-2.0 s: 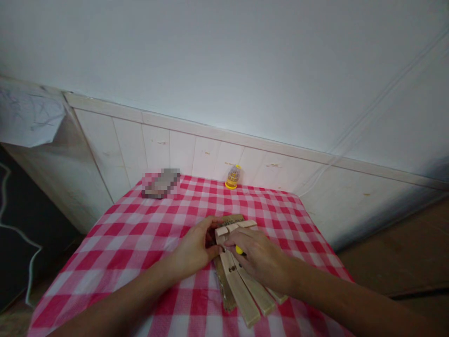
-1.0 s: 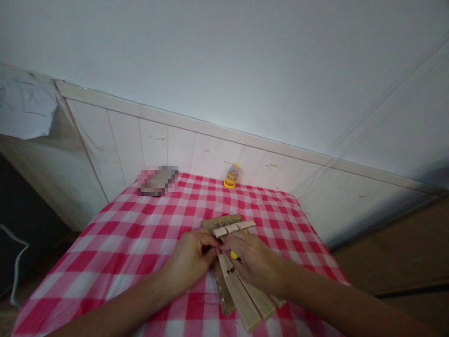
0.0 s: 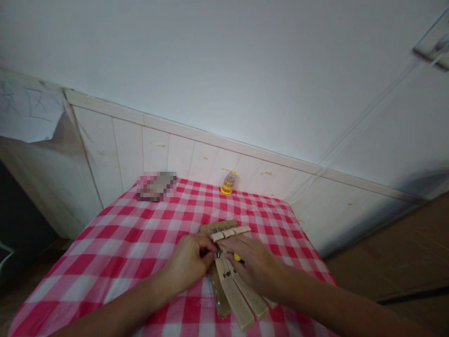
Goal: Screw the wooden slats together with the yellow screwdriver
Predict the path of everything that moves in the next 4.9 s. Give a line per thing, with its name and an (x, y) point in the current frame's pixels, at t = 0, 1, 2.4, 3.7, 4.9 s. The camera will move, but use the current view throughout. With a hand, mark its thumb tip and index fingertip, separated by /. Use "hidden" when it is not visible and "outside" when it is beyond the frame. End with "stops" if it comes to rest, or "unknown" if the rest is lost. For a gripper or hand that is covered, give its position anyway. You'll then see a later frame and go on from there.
yellow and black screwdriver: (239, 258) (229, 230) (225, 234) (232, 237) (229, 235)
right hand: (229, 254)/(220, 252) (227, 231)/(225, 220) (217, 242)/(215, 230) (228, 235)/(230, 226) (233, 235)/(233, 221)

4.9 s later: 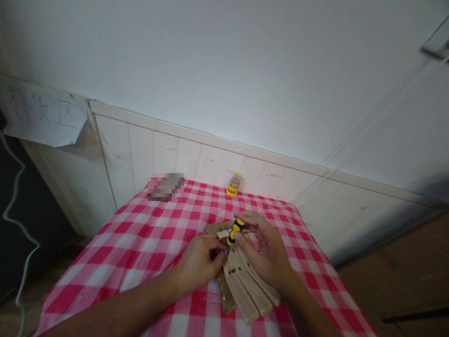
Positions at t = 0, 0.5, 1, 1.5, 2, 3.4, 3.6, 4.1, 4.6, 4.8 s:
right hand: (239, 232)/(238, 219) (236, 230)/(237, 221) (239, 234)/(235, 218) (234, 234)/(233, 221) (237, 230)/(239, 216) (235, 231)/(239, 229) (238, 234)/(233, 220) (238, 229)/(245, 223) (237, 232)/(235, 226) (241, 234)/(233, 221)

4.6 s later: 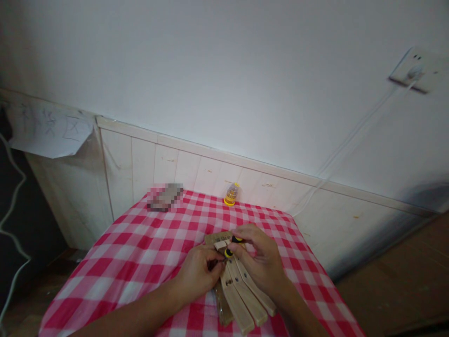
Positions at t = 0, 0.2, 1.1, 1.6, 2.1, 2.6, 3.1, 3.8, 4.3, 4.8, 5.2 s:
left hand: (220, 263)/(227, 269) (219, 263)/(227, 269) (219, 263)/(227, 269) (220, 262)/(226, 270) (220, 262)/(228, 268) (220, 262)/(227, 269) (219, 263)/(225, 269) (216, 249)/(216, 254) (217, 254)/(227, 237) (222, 251)/(232, 233) (221, 252)/(233, 235)
right hand: (233, 242)/(230, 236) (237, 244)/(229, 231) (238, 242)/(232, 229) (232, 240)/(236, 235) (231, 244)/(237, 237) (232, 242)/(234, 236) (235, 243)/(231, 233) (237, 243)/(232, 232) (234, 242)/(234, 234) (233, 241)/(236, 235) (234, 239)/(241, 234)

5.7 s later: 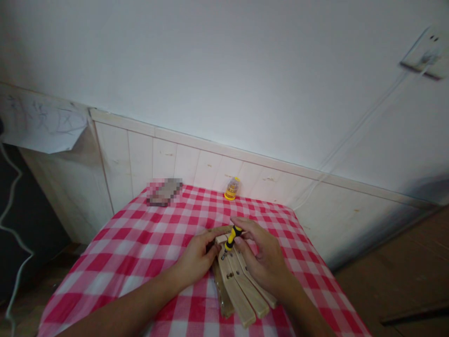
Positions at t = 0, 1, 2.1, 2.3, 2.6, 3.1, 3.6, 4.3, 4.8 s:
right hand: (240, 236)/(233, 221) (239, 238)/(229, 222) (234, 233)/(242, 234) (234, 232)/(235, 230) (237, 236)/(226, 227) (230, 234)/(230, 234) (228, 233)/(239, 237) (229, 230)/(234, 229) (230, 230)/(225, 225)

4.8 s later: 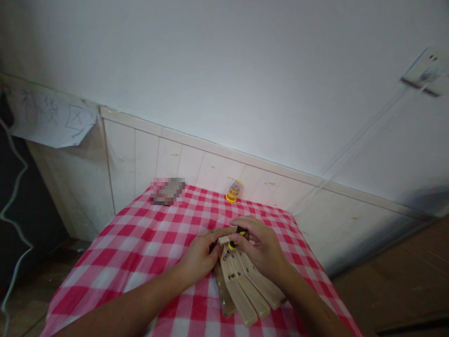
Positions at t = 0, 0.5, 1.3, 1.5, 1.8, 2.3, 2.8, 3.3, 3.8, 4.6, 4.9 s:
yellow and black screwdriver: (239, 237) (241, 238) (240, 238) (237, 238) (238, 238) (236, 238) (237, 238) (242, 242) (236, 241) (253, 260) (254, 261)
right hand: (234, 232)/(230, 226) (233, 233)/(243, 237) (232, 233)/(238, 231) (232, 236)/(230, 230) (233, 236)/(239, 237) (237, 236)/(230, 228) (234, 235)/(230, 227) (233, 236)/(239, 235) (238, 238)/(230, 232) (254, 254)/(252, 244) (255, 258)/(255, 246)

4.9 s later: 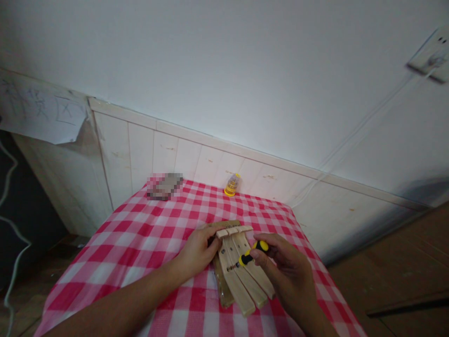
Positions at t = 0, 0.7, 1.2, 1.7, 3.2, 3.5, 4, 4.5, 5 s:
yellow and black screwdriver: (253, 254) (242, 252) (254, 259) (245, 256) (246, 255) (249, 253) (244, 255) (252, 258) (248, 259)
right hand: (253, 250)/(253, 238) (249, 250)/(237, 235) (250, 245)/(258, 253) (256, 255)/(246, 240) (252, 257)/(243, 241) (250, 247)/(251, 241) (254, 255)/(246, 244) (250, 250)/(256, 252) (255, 261)/(248, 244)

